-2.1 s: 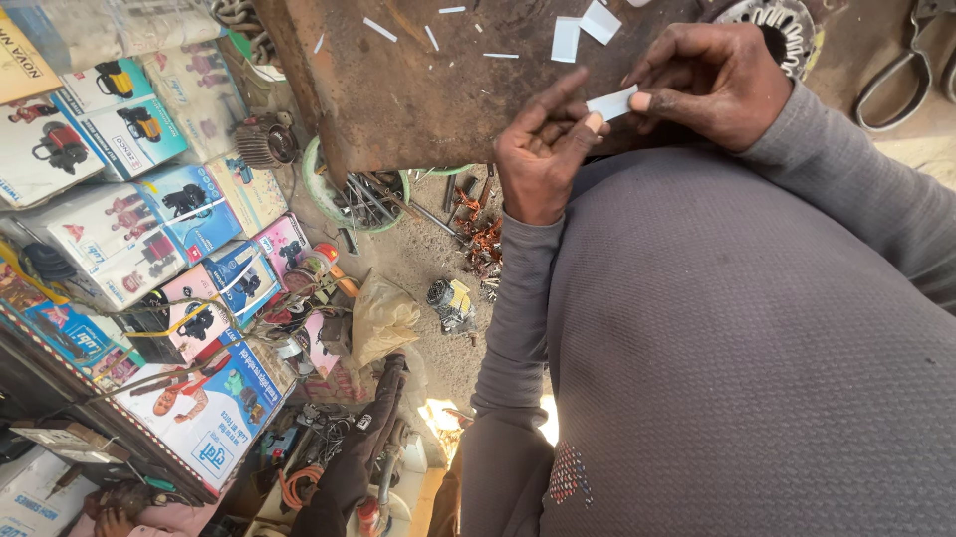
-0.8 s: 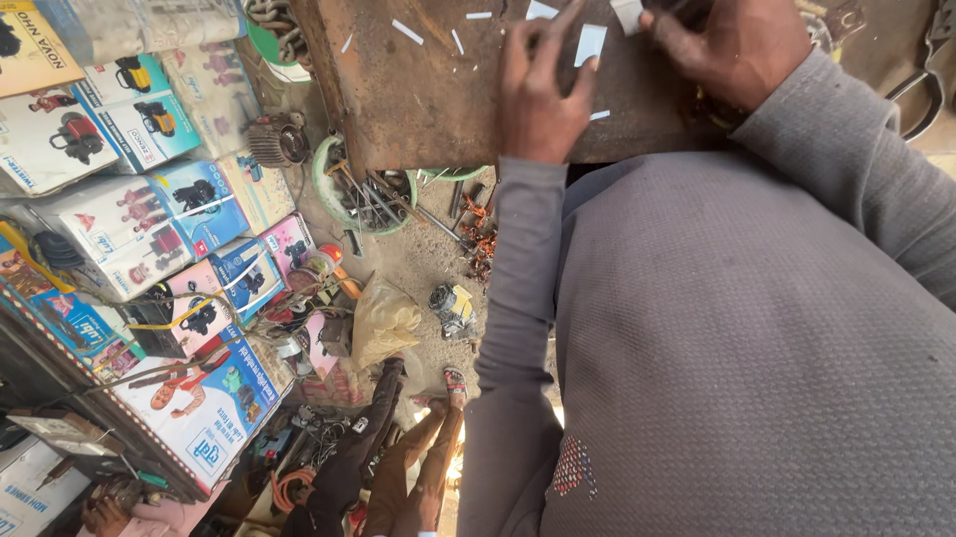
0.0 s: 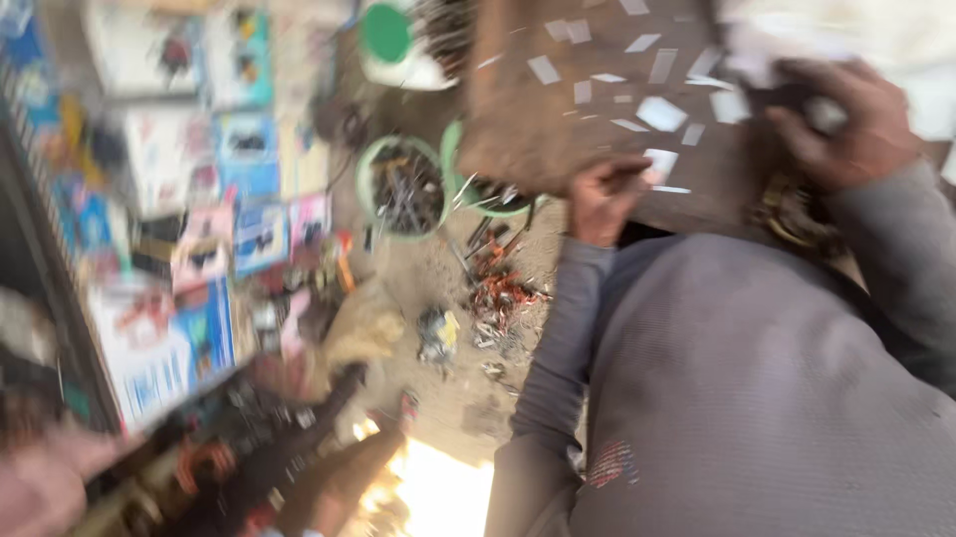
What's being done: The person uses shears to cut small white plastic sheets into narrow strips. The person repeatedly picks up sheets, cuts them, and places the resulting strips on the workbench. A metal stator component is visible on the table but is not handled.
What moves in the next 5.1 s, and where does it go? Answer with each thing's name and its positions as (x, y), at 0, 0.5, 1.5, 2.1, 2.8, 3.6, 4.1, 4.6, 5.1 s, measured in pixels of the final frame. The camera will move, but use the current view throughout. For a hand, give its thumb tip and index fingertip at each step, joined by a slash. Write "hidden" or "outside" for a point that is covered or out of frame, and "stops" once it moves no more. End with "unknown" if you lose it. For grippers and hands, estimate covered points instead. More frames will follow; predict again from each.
small white plastic sheet: (659, 164) (698, 213) (702, 264) (822, 185) (802, 179) (817, 199) (810, 205) (826, 210) (836, 206)
small white plastic sheet: hidden hidden hidden outside outside (840, 183) (809, 185) (824, 193) (835, 190)
left hand: (651, 175)/(648, 158) (700, 214)/(695, 196) (709, 252)/(709, 245) (804, 189)/(816, 162) (790, 180)/(793, 154) (800, 190)/(796, 163) (787, 194)/(783, 168) (793, 204)/(798, 180) (805, 217)/(806, 186)
right hand: (781, 117)/(788, 76) (649, 185)/(647, 158) (735, 208)/(745, 175) outside outside (861, 172)/(864, 153) (833, 192)/(824, 171) (845, 187)/(843, 169) (859, 182)/(856, 169)

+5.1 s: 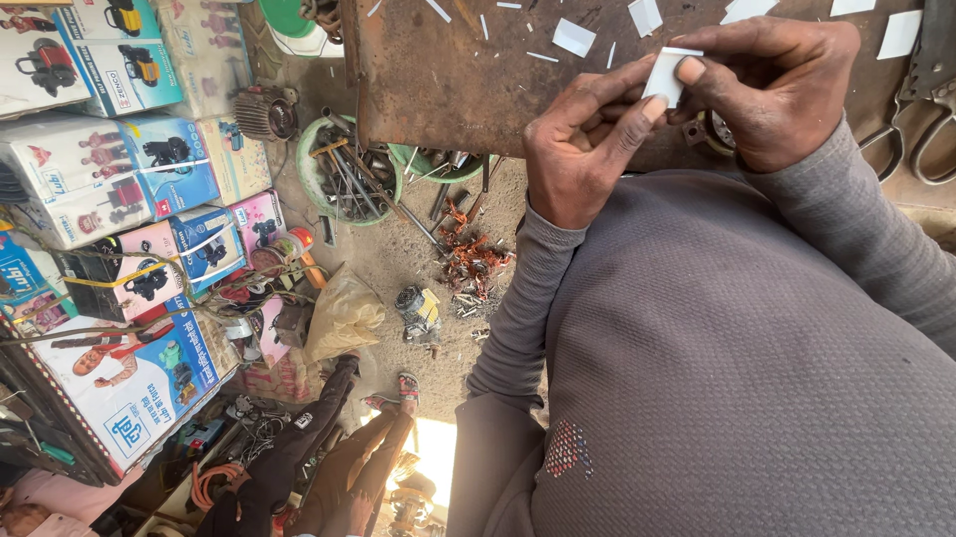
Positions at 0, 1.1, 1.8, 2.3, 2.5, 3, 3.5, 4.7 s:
large metal shears: (926, 82) (926, 82) (938, 100) (940, 104) outside (916, 74) outside outside
small white plastic sheet: (662, 87) (658, 94) (666, 106) (707, 75) (718, 57) (720, 22) (717, 36) (727, 78)
small white plastic sheet: (669, 72) (667, 81) (677, 88) (715, 51) (724, 34) outside (720, 9) (740, 47)
left hand: (646, 106)/(643, 73) (638, 112)/(638, 85) (656, 93)/(652, 74) (682, 61)/(678, 39) (686, 51)/(682, 36) (679, 23)/(669, 6) (672, 49)/(664, 27) (705, 73)/(700, 50)
right hand: (689, 58)/(686, 45) (683, 73)/(685, 54) (800, 97)/(810, 70) (877, 156)/(934, 132) (867, 151)/(890, 145) (764, 157)/(784, 132) (756, 90)/(763, 62) (760, 37)/outside

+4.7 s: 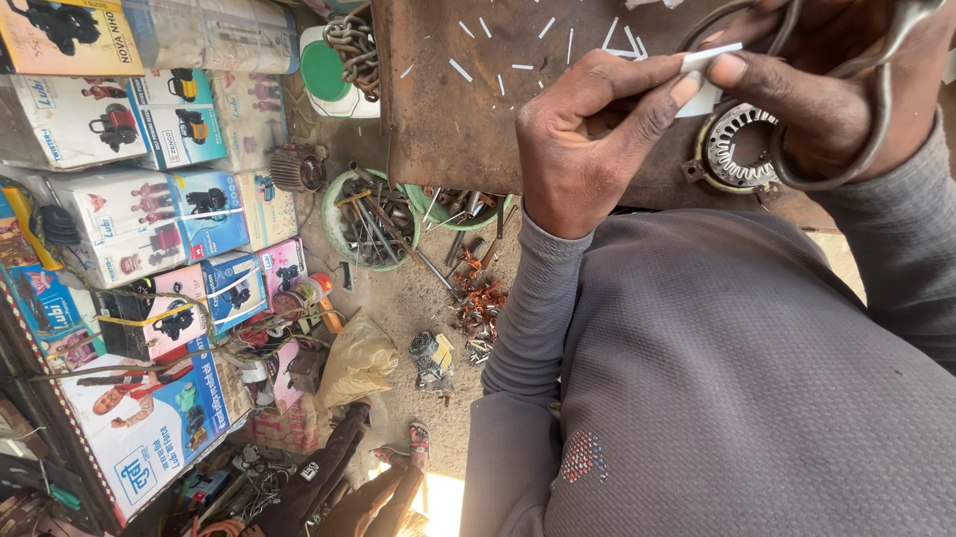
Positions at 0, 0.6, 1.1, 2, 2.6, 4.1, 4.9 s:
large metal shears: (851, 37) (862, 51) (857, 52) (847, 59) (820, 65) (688, 147) (686, 140)
small white plastic sheet: (696, 95) (694, 77) (690, 82) (680, 88) (660, 110) (620, 56) (624, 57)
small white plastic sheet: (705, 69) (701, 57) (697, 59) (687, 68) (663, 89) (616, 44) (621, 46)
left hand: (675, 90)/(669, 71) (669, 110)/(660, 74) (672, 117)/(659, 78) (662, 124)/(651, 91) (632, 114)/(630, 92) (597, 80)/(583, 77) (602, 76)/(588, 73)
right hand: (722, 61)/(737, 30) (727, 60)/(711, 66) (723, 66)/(706, 75) (717, 72)/(704, 76) (704, 100)/(726, 54) (642, 199)/(678, 180) (648, 178)/(683, 191)

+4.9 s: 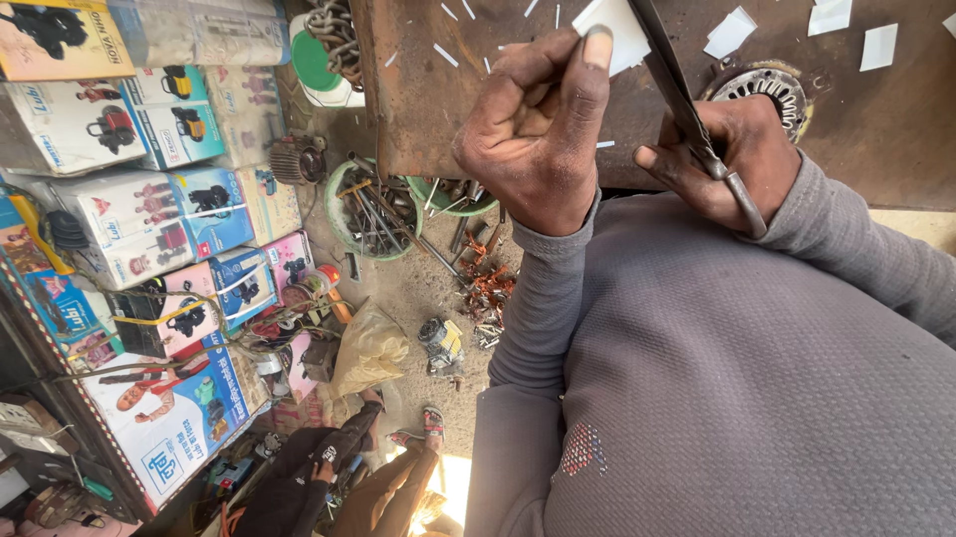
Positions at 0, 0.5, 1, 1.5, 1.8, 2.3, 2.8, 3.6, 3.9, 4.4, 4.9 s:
large metal shears: (687, 119) (841, 78) outside (806, 23) (844, 22) outside (895, 74) (749, 126) (710, 153) stops
small white plastic sheet: (615, 37) (539, 88) (582, 86) (694, 108) (715, 120) (772, 64) (716, 112) (659, 105) (628, 96) stops
small white plastic sheet: (611, 25) (536, 84) (577, 87) hidden hidden hidden (588, 118) stops
left hand: (592, 60)/(577, 56) (535, 87)/(521, 89) (577, 85)/(570, 70) (700, 116)/(697, 79) (703, 129)/(701, 95) (751, 62)/(745, 44) (693, 139)/(687, 127) (652, 124)/(637, 90) (623, 117)/(611, 98) (623, 121)/(609, 108) (624, 119)/(610, 107)
right hand: (648, 161)/(686, 173) (783, 87)/(804, 99) (865, 86)/(888, 61) (708, 144)/(725, 91) (743, 143)/(780, 67) (794, 75)/(838, 53) (750, 104)/(782, 77) (695, 186)/(697, 154) (686, 220)/(686, 184) (690, 226)/(703, 200) (688, 228)/(699, 194)

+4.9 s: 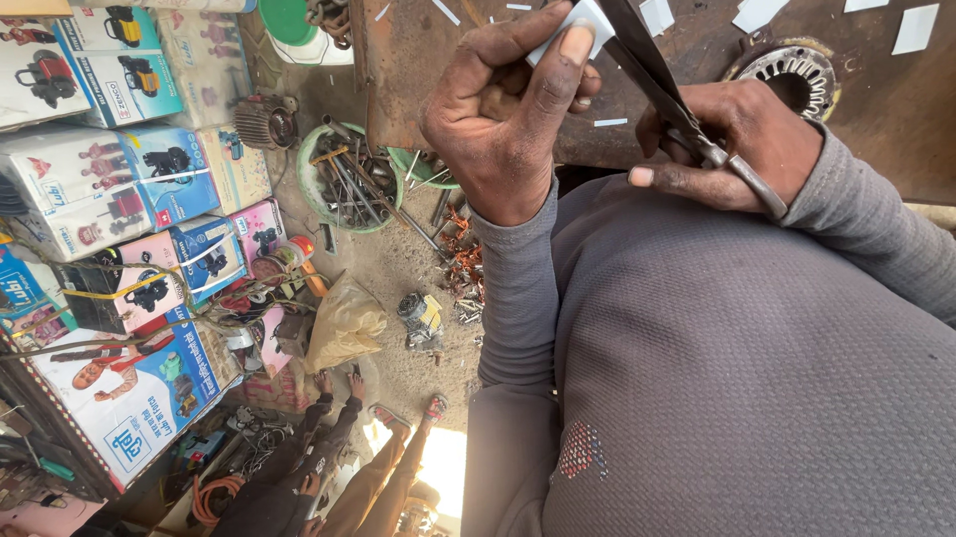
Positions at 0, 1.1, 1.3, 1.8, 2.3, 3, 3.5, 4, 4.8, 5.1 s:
large metal shears: (675, 112) (680, 115) (680, 115) (678, 103) (852, 68) outside outside (943, 166) (818, 107) (835, 104)
small white plastic sheet: (577, 33) (584, 37) (585, 41) (572, 44) (555, 99) (710, 38) hidden hidden (668, 132) (612, 149)
small white plastic sheet: (759, 12) (759, 12) (759, 12) (759, 12) (759, 12) (759, 12) (759, 12) (747, 61) (729, 138) (731, 116)
left hand: (567, 53)/(553, 38) (571, 56)/(560, 40) (572, 58)/(562, 40) (562, 60)/(552, 43) (556, 96)/(544, 72) (724, 44)/(710, 26) (715, 38)/(711, 29) (720, 53)/(715, 39) (708, 141)/(698, 121) (640, 152)/(635, 106)
right hand: (646, 188)/(659, 152) (647, 189)/(670, 171) (650, 188)/(677, 177) (648, 173)/(678, 160) (780, 83)/(814, 78) (894, 97)/(882, 121) (915, 109)/(913, 129) (901, 117)/(883, 141) (725, 147)/(758, 111) (736, 113)/(763, 94)

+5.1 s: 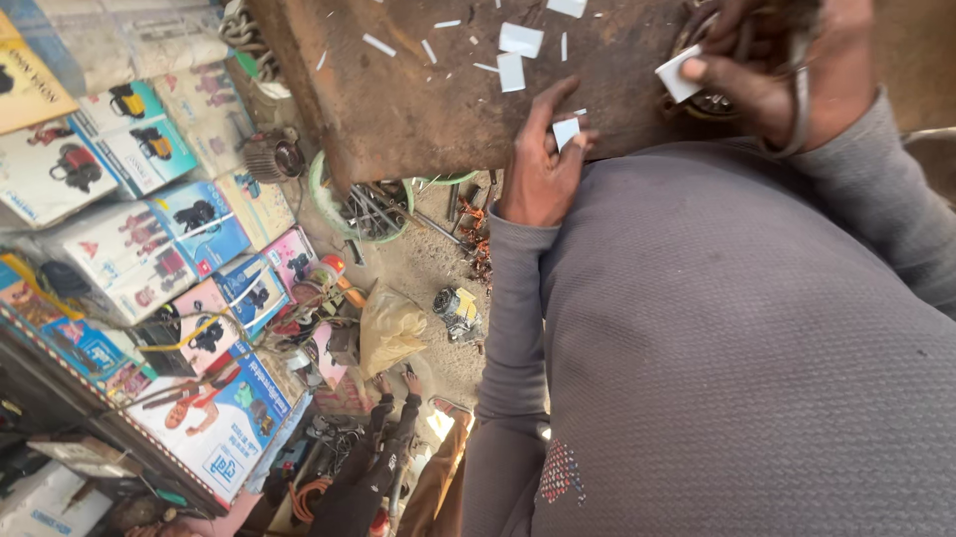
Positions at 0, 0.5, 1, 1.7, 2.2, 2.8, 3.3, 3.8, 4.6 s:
large metal shears: (792, 37) (774, 14) (768, 14) (755, 32) (737, 40) (739, 51) stops
small white plastic sheet: (566, 133) (547, 153) (548, 84) (609, 96) (599, 107) (603, 110) (602, 111) (606, 119) (610, 125)
small white plastic sheet: (680, 75) (653, 76) (638, 70) (610, 72) (597, 89) (604, 97) (604, 98) (609, 106) (613, 112)
left hand: (596, 130)/(581, 81) (538, 141)/(523, 111) (553, 117)/(541, 92) (592, 87)/(569, 52) (576, 103)/(569, 88) (588, 122)/(580, 95) (587, 130)/(578, 102) (594, 135)/(584, 109) (598, 140)/(589, 116)
right hand: (684, 70)/(710, 43) (677, 65)/(704, 45) (664, 59)/(692, 26) (643, 66)/(664, 5) (635, 81)/(657, 36) (632, 92)/(658, 54) (633, 99)/(661, 58) (630, 105)/(658, 63) (629, 96)/(653, 61)

